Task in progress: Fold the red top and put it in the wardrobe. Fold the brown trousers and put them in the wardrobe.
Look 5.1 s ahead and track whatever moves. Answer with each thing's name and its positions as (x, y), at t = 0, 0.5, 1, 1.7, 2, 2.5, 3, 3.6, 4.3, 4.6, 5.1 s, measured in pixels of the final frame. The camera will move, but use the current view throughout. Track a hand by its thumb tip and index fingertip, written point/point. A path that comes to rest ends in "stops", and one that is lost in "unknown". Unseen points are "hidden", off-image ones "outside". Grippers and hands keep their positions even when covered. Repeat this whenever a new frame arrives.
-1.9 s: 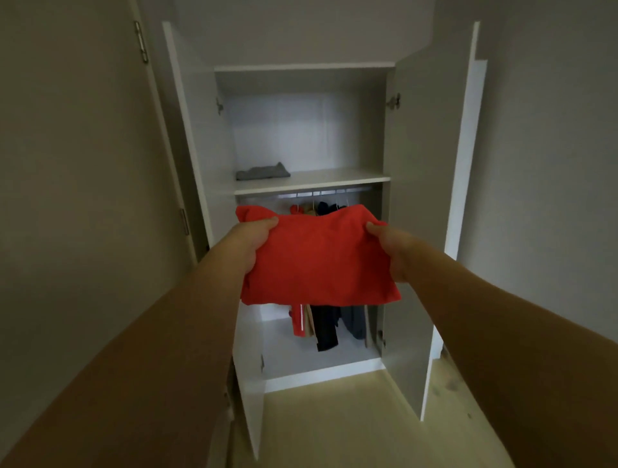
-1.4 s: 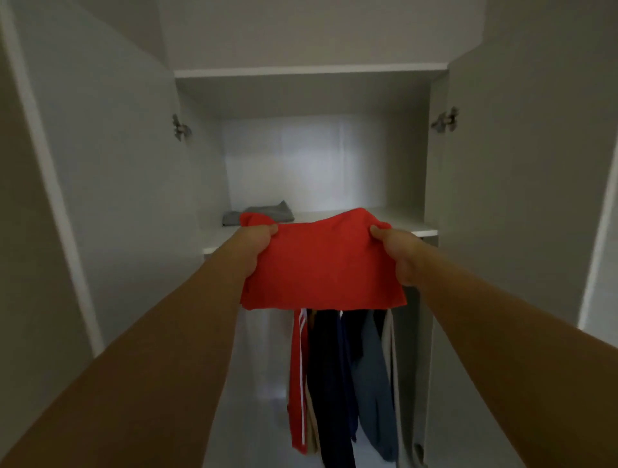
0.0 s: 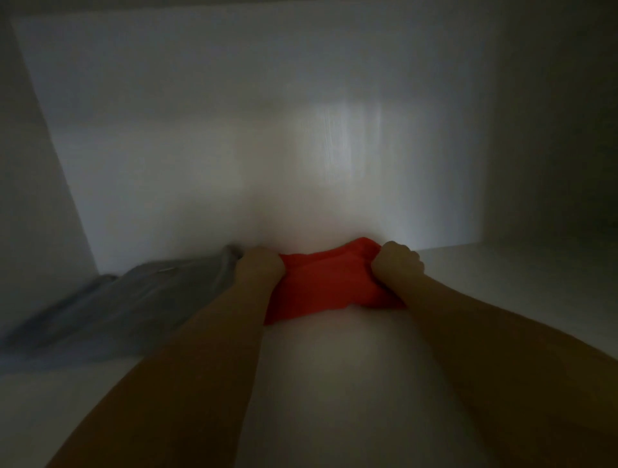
red top: (328, 281) (335, 277) (326, 298) (326, 298) hidden hidden hidden hidden hidden hidden hidden
left hand: (268, 256)/(267, 256) (268, 249)/(264, 250) (523, 264)/(483, 222) unknown
right hand: (380, 258)/(386, 257) (387, 240)/(400, 247) outside unknown

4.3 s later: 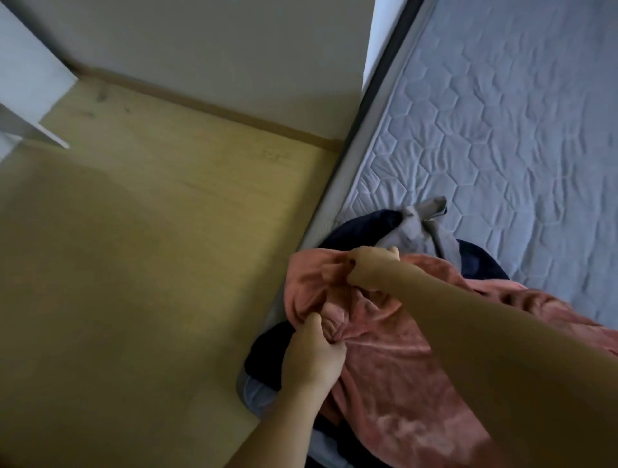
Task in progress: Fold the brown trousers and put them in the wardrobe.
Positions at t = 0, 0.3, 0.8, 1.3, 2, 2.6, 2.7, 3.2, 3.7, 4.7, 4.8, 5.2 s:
brown velvet trousers: (410, 376) (499, 412) hidden hidden hidden hidden hidden hidden outside outside outside outside
left hand: (341, 334)/(331, 325) (401, 384)/(375, 344) outside unknown
right hand: (345, 276)/(343, 259) (385, 266)/(392, 263) unknown

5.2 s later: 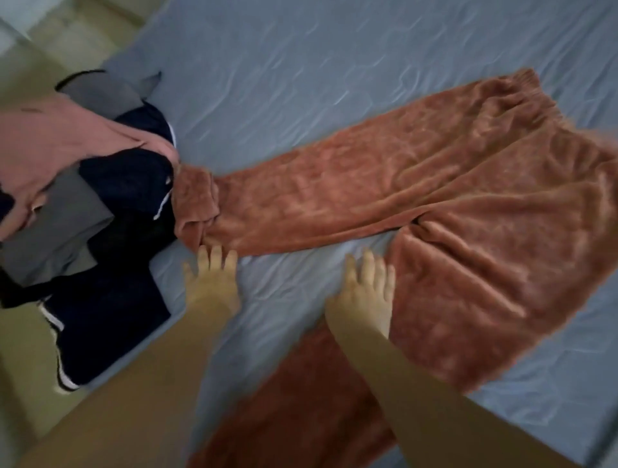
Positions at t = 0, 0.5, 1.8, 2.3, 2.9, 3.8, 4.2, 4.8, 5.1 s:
brown velvet trousers: (435, 222) (372, 200) (292, 222) (338, 241) (398, 321) (408, 273) (451, 279) (487, 267) (480, 260)
left hand: (238, 288)/(229, 247) (192, 264)/(193, 257) (104, 313)/(112, 309) (151, 298)/(143, 290) outside (474, 279)/(470, 265) (580, 326)/(542, 316) (552, 141)/(548, 148) (590, 123)/(598, 155)
right hand: (340, 292)/(356, 250) (309, 237)/(302, 228) (248, 245)/(235, 224) (285, 218)/(276, 205) (418, 419)/(403, 400) (512, 154)/(507, 165) outside outside outside

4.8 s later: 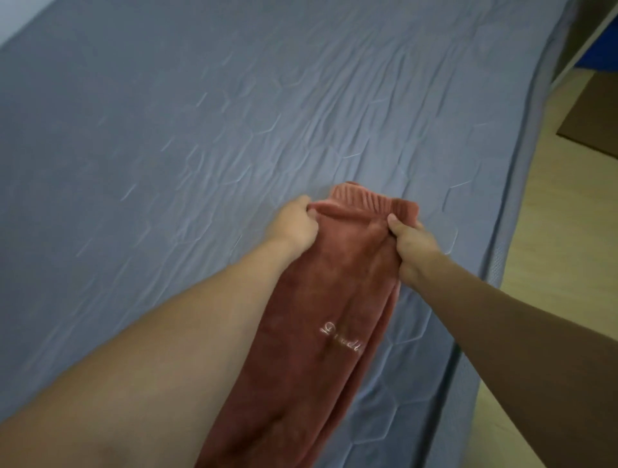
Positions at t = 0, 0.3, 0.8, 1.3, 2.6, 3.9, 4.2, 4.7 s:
brown velvet trousers: (304, 343) (302, 331) (305, 332) (266, 371) (250, 393) (199, 450) outside outside
left hand: (311, 210)/(310, 216) (333, 189)/(350, 217) (324, 220)/(308, 221) (244, 303)/(232, 315) (208, 306)/(214, 318) outside outside outside
right hand: (387, 215)/(382, 214) (397, 221)/(401, 217) (400, 218)/(419, 224) (291, 380)/(311, 377) (279, 429)/(284, 428) outside outside outside

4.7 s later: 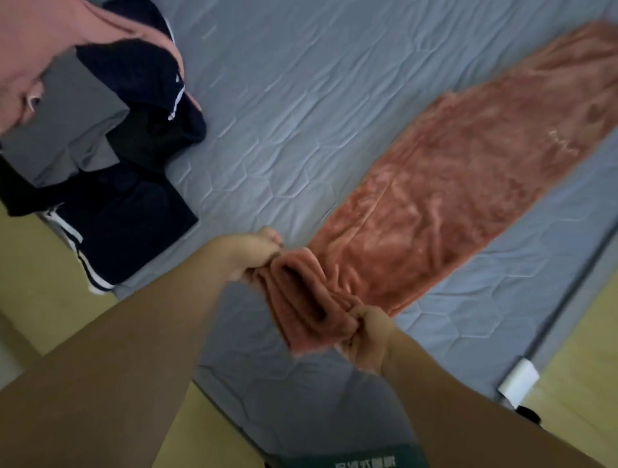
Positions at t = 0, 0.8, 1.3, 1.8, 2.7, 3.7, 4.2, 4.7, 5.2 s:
brown velvet trousers: (439, 193) (570, 119) (549, 135) (537, 135) (540, 128) (466, 173) (447, 165) (438, 175) (46, 149)
left hand: (283, 263)/(286, 254) outside (612, 43)/(602, 36) (562, 71)/(523, 80) (492, 103)/(458, 110) (394, 120)/(407, 128) (442, 110)/(407, 131) (408, 125)/(408, 151) outside
right hand: (343, 324)/(332, 309) outside/(614, 100) outside (598, 100)/(589, 116) (505, 179)/(499, 189) (545, 167)/(531, 163) (511, 142)/(503, 146) (483, 124)/(459, 151) outside/(45, 37)

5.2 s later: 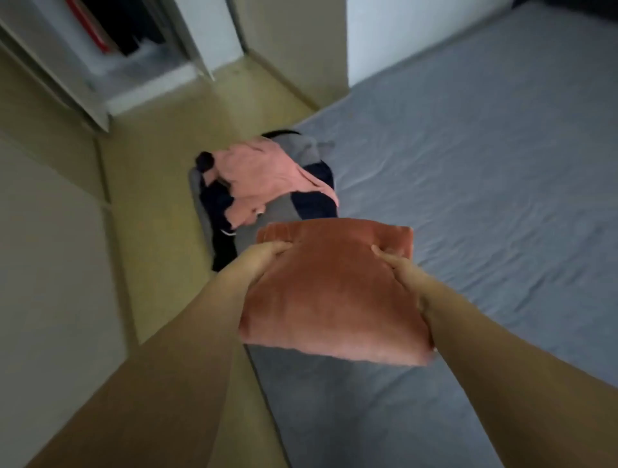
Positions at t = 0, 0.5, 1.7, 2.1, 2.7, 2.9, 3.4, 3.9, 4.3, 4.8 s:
brown velvet trousers: (335, 291) outside outside outside outside outside outside outside outside outside
left hand: (296, 247)/(296, 253) outside outside outside outside outside outside outside outside outside
right hand: (369, 247)/(358, 255) outside outside outside outside outside outside outside outside outside

